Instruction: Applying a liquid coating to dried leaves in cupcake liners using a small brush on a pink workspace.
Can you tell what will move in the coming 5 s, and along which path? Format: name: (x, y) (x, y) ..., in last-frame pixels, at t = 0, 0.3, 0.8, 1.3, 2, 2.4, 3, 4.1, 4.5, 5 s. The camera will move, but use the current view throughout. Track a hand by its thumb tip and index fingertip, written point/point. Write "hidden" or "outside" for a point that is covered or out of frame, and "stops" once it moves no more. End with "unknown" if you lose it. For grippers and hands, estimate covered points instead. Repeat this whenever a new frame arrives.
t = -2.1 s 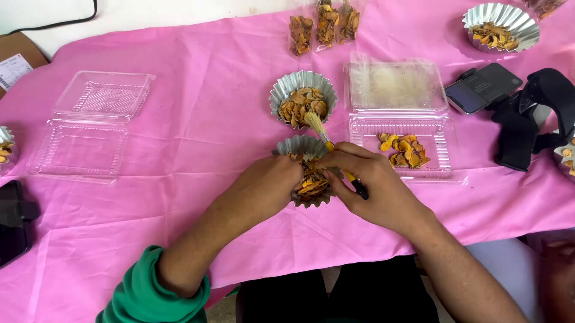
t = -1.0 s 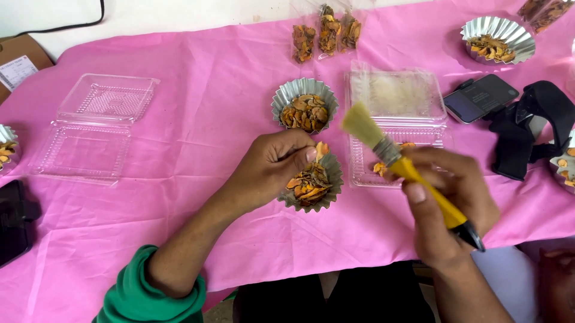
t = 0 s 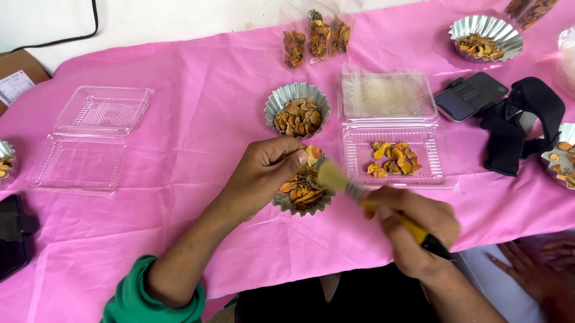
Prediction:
yellow-handled brush: (382, 209) (356, 151) (349, 152) (365, 209) (344, 162) (423, 139) (388, 150) (373, 159) (341, 169) (347, 164)
dried orange slice: (313, 154) (319, 167) (324, 167) (312, 151) (326, 171) hidden hidden hidden hidden hidden
left hand: (305, 153)/(290, 173) (313, 164)/(322, 172) (322, 173)/(325, 185) (306, 157)/(297, 174) (321, 179)/(314, 189) (269, 192)/(271, 198) (271, 196)/(278, 197) (268, 198)/(274, 200) (308, 181)/(290, 193) (312, 169)/(317, 180)
right hand: (396, 211)/(365, 202) (329, 175)/(325, 154) (327, 166)/(320, 168) (375, 211)/(356, 203) (322, 182)/(322, 168) (405, 145)/(399, 137) (379, 160)/(366, 155) (364, 169)/(353, 167) (319, 186)/(318, 175) (327, 177)/(326, 176)

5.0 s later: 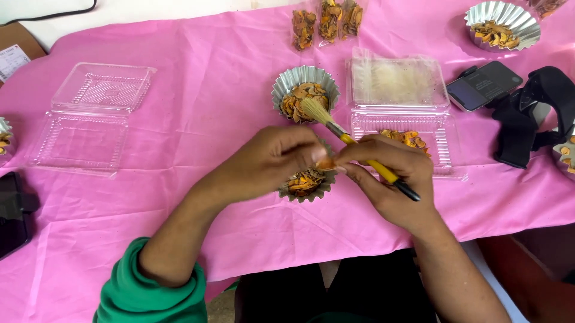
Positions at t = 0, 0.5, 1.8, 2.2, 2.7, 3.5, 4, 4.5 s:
yellow-handled brush: (359, 149) (361, 142) (389, 175) (403, 185) (354, 138) (351, 142) (363, 134) (420, 175)
dried orange slice: (325, 164) (330, 164) (312, 139) (313, 139) (321, 142) (323, 153) (320, 147) (319, 139)
left hand: (324, 153)/(327, 165) (328, 161)/(331, 171) (309, 142)/(329, 136) (312, 144)/(323, 142) (325, 150)/(321, 159) (320, 152)/(337, 159) (313, 146)/(300, 163) (314, 138)/(306, 158)
right hand: (337, 162)/(336, 161) (341, 168)/(338, 151) (394, 180)/(381, 169) (410, 180)/(393, 170) (315, 180)/(329, 128) (329, 152)/(331, 143) (349, 133)/(343, 121) (419, 170)/(421, 154)

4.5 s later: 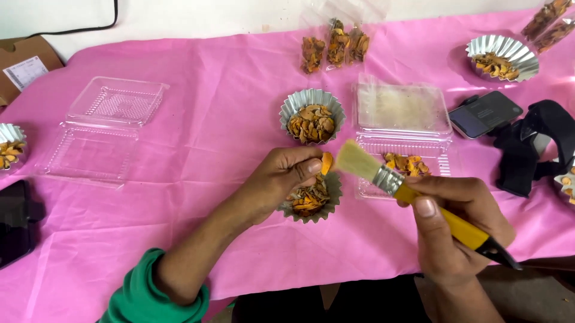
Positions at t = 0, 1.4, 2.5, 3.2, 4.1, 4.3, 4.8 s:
yellow-handled brush: (424, 203) (433, 159) (355, 176) (347, 164) (397, 208) (373, 221) (420, 190)
thin dried orange slice: hidden hidden (335, 183) (329, 171) (315, 148) (311, 145) (321, 152)
left hand: (322, 162)/(313, 180) (284, 208)/(279, 208) (319, 180)/(324, 191) (324, 179)/(334, 180) (314, 157)/(324, 159) (309, 152)/(321, 154) (322, 163)/(329, 159)
right hand: (424, 198)/(426, 182) (413, 168)/(409, 158) (338, 183)/(327, 178) (338, 179)/(331, 173) (398, 199)/(379, 189) (370, 211)/(348, 203) (428, 180)/(407, 169)

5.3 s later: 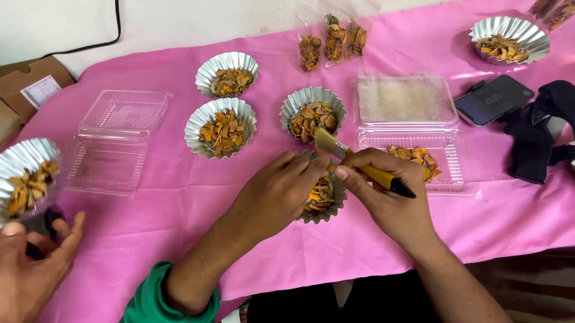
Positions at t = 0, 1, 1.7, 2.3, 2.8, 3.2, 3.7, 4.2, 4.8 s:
yellow-handled brush: (363, 164) (395, 161) (418, 192) (356, 169) (443, 156) (432, 164) (360, 183) (354, 176) (398, 208)
thin dried orange slice: (331, 168) (324, 164) (320, 160) (329, 169) (415, 159) (409, 160) hidden hidden hidden
dried orange slice: hidden hidden hidden hidden hidden hidden (327, 182) (326, 164) (313, 156)
left hand: (297, 176)/(325, 164) (319, 160)/(331, 154) (315, 154)/(326, 164) (325, 166)/(335, 169) (265, 194)/(280, 198) (270, 196)/(281, 197) (322, 179)/(323, 179) (324, 167)/(344, 172) (305, 156)/(321, 145)
right hand: (338, 172)/(338, 171) (397, 158)/(392, 143) (429, 196)/(415, 176) (331, 180)/(333, 179) (421, 161)/(426, 168) (409, 167)/(413, 177) (336, 191)/(338, 186) (331, 176)/(333, 176) (398, 198)/(379, 193)

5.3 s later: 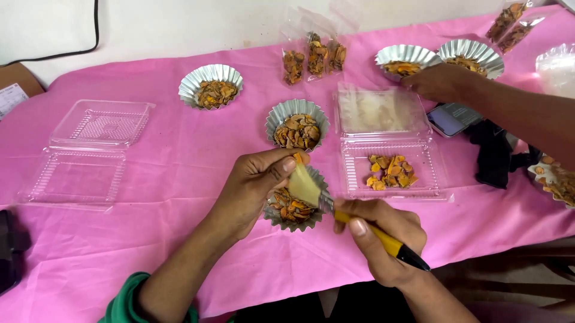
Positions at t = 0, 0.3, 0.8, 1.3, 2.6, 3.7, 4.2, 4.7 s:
yellow-handled brush: (358, 222) (369, 179) (339, 170) (373, 166) (339, 167) (359, 175) (345, 172) (396, 184)
dried orange slice: (298, 161) (304, 167) (314, 179) (306, 173) (315, 178) hidden hidden hidden
left hand: (293, 163)/(309, 156) (304, 170)/(306, 178) (299, 173)/(303, 192) (299, 171)/(291, 188) (309, 179)/(327, 180) (316, 185)/(314, 195) (307, 180)/(319, 193) (306, 180)/(308, 190)
right hand: (354, 222)/(341, 205) (345, 197)/(352, 168) (308, 194)/(316, 163) (380, 170)/(377, 149) (315, 187)/(310, 165) (330, 197)/(331, 169) (315, 198)/(319, 173) (394, 186)/(384, 171)

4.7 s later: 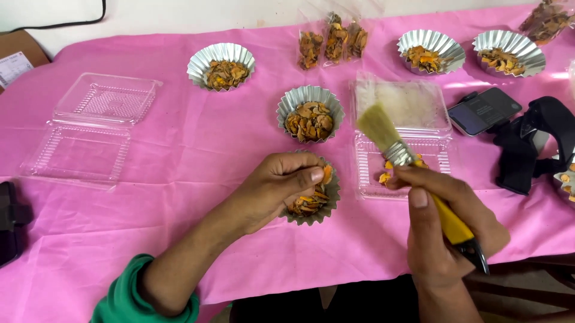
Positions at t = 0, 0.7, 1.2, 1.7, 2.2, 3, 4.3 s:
yellow-handled brush: (422, 187) (372, 228) (391, 215) (356, 168) (354, 170) (390, 167) (400, 183)
dried orange slice: (326, 174) (316, 158) (320, 160) (321, 173) (326, 174) (323, 164) hidden
left hand: (321, 174)/(322, 185) (310, 158)/(310, 170) (314, 159)/(310, 173) (319, 169)/(324, 179) (323, 180)/(318, 189) (316, 167)/(316, 179) (270, 191)/(287, 190)
right hand: (420, 188)/(409, 171) (368, 224)/(361, 220) (392, 219)/(394, 200) (331, 183)/(328, 171) (335, 173)/(332, 173) (391, 169)/(374, 158) (382, 193)/(380, 186)

